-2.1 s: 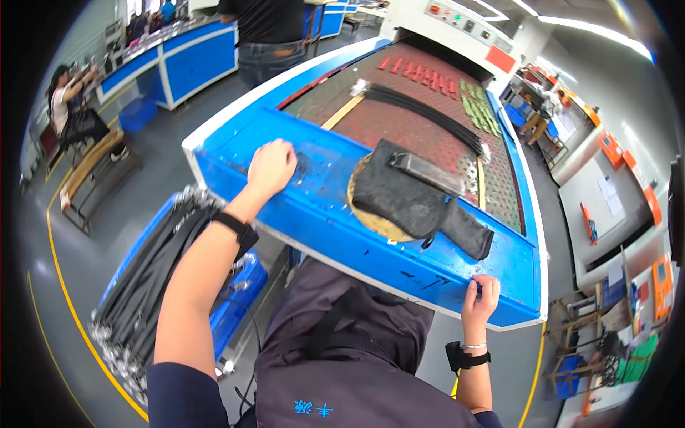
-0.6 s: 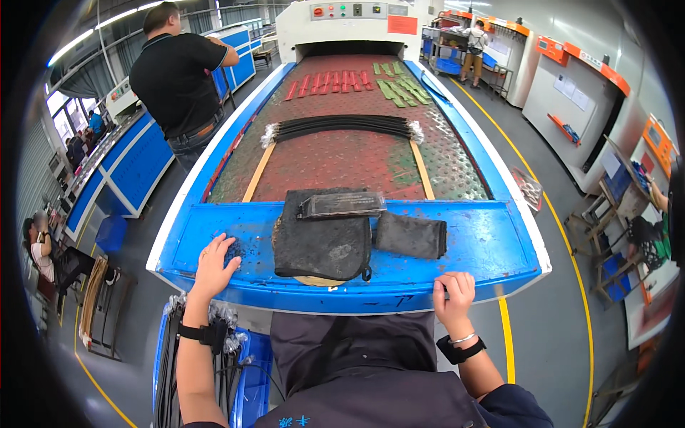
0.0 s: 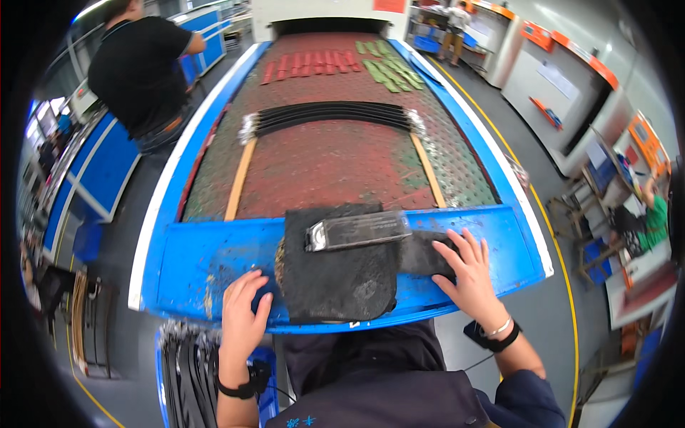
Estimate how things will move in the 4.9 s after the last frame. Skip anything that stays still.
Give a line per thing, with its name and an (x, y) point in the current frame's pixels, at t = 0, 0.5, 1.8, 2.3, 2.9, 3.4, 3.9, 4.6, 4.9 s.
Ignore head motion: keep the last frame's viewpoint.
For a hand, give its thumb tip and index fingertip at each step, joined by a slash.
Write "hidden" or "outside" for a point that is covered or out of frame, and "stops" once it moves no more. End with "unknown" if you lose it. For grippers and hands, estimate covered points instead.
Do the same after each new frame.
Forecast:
black leather strap with metal clasps: hidden hidden hidden hidden (169, 410) (154, 412) outside (163, 401) (168, 400)
left hand: (269, 299)/(265, 284) (269, 309)/(267, 292) (190, 356)/(182, 353) (198, 379)/(188, 375) (176, 400)/(172, 404) (162, 408)/(160, 417) outside (181, 402)/(173, 395) (186, 412)/(183, 406)
right hand: (441, 278)/(440, 248) (439, 258)/(427, 230) (471, 261)/(468, 261) (451, 267)/(445, 264) (454, 265)/(448, 257) (443, 287)/(429, 277) (233, 402)/(208, 373) (185, 370)/(195, 364) (204, 381)/(204, 371)

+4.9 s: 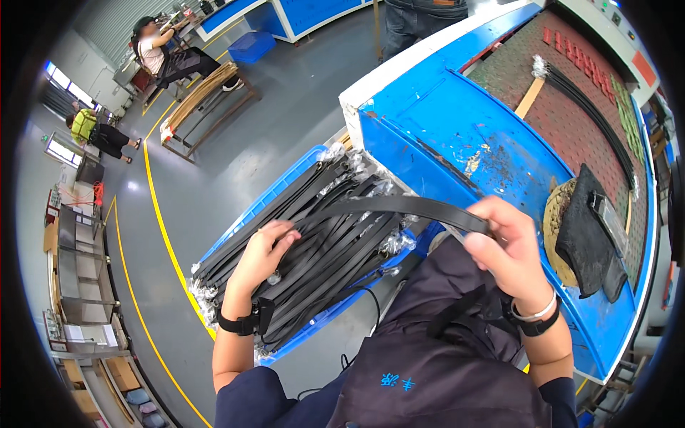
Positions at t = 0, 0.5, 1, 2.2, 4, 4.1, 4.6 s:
black leather strap with metal clasps: (310, 219) (440, 314) (553, 394) (601, 342) (558, 312) (563, 316) (578, 319)
left hand: (292, 241)/(293, 233) (302, 280)/(305, 268) (515, 341)/(537, 311) (588, 341)/(572, 345) (534, 311)/(547, 304) (540, 311)/(553, 302) (551, 317)/(558, 306)
right hand: (467, 238)/(467, 227) (641, 324)/(642, 318) unknown

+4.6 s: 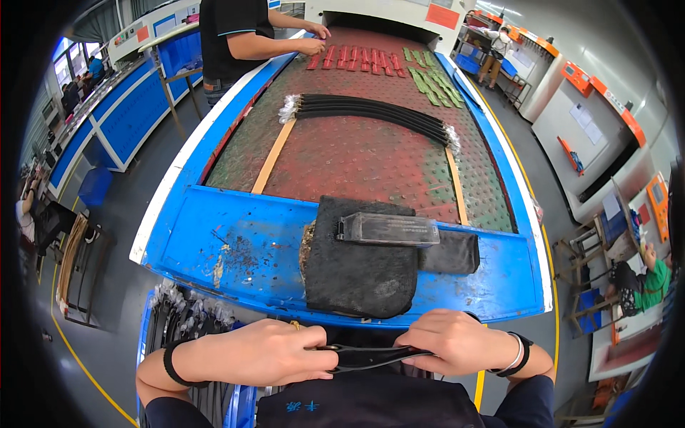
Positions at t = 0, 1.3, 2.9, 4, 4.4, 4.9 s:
black leather strap with metal clasps: (380, 355) (438, 317) (440, 352) (445, 328) (446, 329) (472, 301)
clear plastic edge-paint applicator box: (390, 229) (490, 273) (460, 320) (489, 297) (395, 223) (386, 229)
left hand: (323, 377)/(325, 365) (323, 344)/(334, 337) (349, 349)/(355, 339) (337, 355)/(340, 342) (304, 363)/(311, 351) (331, 340)/(351, 330)
right hand: (409, 362)/(404, 345) (536, 278)/(518, 237) (501, 336)/(512, 274) (538, 294)/(524, 249) (416, 234)/(423, 201) (466, 259)/(457, 255)

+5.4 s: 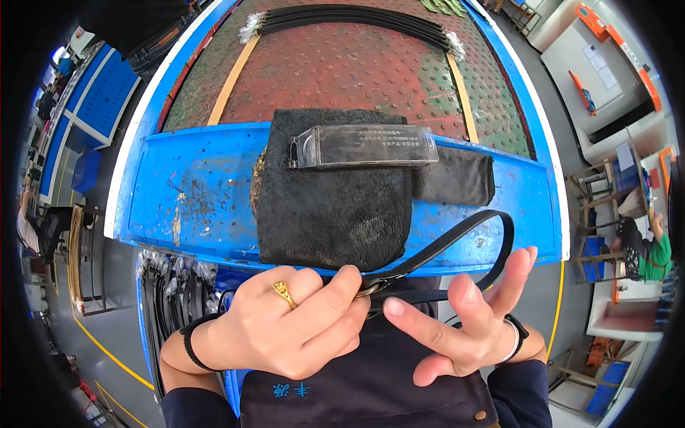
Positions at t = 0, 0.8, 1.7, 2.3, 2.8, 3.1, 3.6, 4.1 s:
black leather strap with metal clasps: (507, 227) (490, 241) (470, 327) (478, 313) (461, 359) (451, 366) (479, 322) (473, 316)
left hand: (344, 313)/(355, 294) (347, 327)/(357, 313) (285, 335)/(319, 332) (280, 335)/(313, 332) (297, 332)/(328, 330) (299, 335)/(327, 334) (289, 341)/(310, 342) (270, 339)/(292, 342)
right hand: (405, 381)/(396, 308) (439, 398)/(406, 302) (427, 379)/(399, 326) (473, 212)/(469, 179) (440, 365)/(398, 306) (434, 370)/(390, 310) (485, 234)/(453, 193) (463, 225)/(468, 190)

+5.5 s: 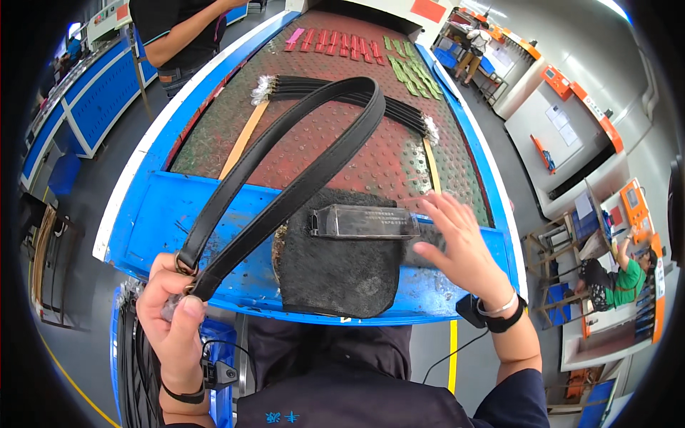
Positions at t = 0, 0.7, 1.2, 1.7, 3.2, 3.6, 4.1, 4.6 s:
black leather strap with metal clasps: (369, 86) (380, 77) (439, 153) (484, 227) (452, 216) (459, 223) (377, 113) (385, 94)
clear plastic edge-paint applicator box: (364, 223) (418, 230) (535, 261) (483, 297) (468, 296) (456, 299) (479, 219) (440, 230)
left hand: (194, 298)/(192, 294) (196, 272)/(201, 264) (295, 326)/(287, 310) (363, 327)/(381, 309) (324, 334)/(345, 313) (326, 339)/(351, 320) (233, 280)/(225, 277) (216, 282)/(211, 282)
right hand: (420, 249)/(429, 209) (455, 240)/(457, 217) (568, 276)/(559, 232) (538, 305)/(527, 239) (530, 294)/(517, 231) (515, 300)/(508, 228) (514, 243)/(515, 219) (468, 250)/(477, 220)

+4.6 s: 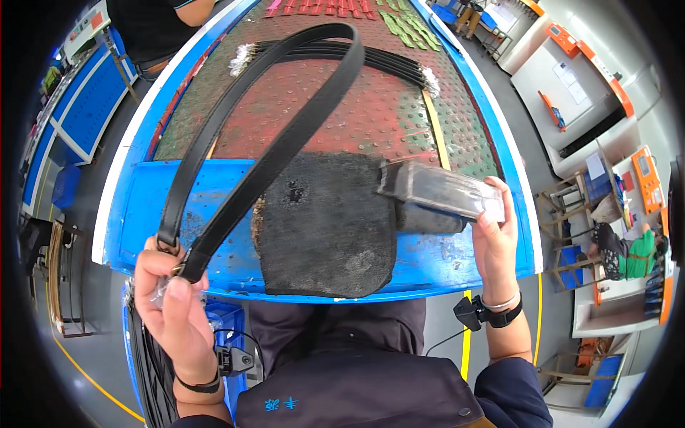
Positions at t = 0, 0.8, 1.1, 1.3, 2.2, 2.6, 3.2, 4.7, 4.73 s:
black leather strap with metal clasps: (351, 32) (351, 45) (403, 68) (402, 73) (424, 85) (447, 101) (438, 116) (423, 151) (425, 149)
clear plastic edge-paint applicator box: (441, 190) (347, 176) stops
left hand: (177, 278)/(179, 275) (180, 300)/(177, 298) (235, 306)/(220, 292) (283, 311)/(272, 298) (314, 323)/(311, 313) (326, 319)/(333, 313) (319, 319)/(322, 312) (299, 334)/(292, 318) (300, 334)/(293, 318)
right hand: (475, 213)/(485, 178) (417, 196)/(426, 163) (429, 231)/(432, 212) (450, 283)/(444, 248) (441, 252)/(445, 225) (411, 350)/(399, 304) (478, 319)/(475, 260) (458, 236)/(456, 220) (463, 237)/(460, 224)

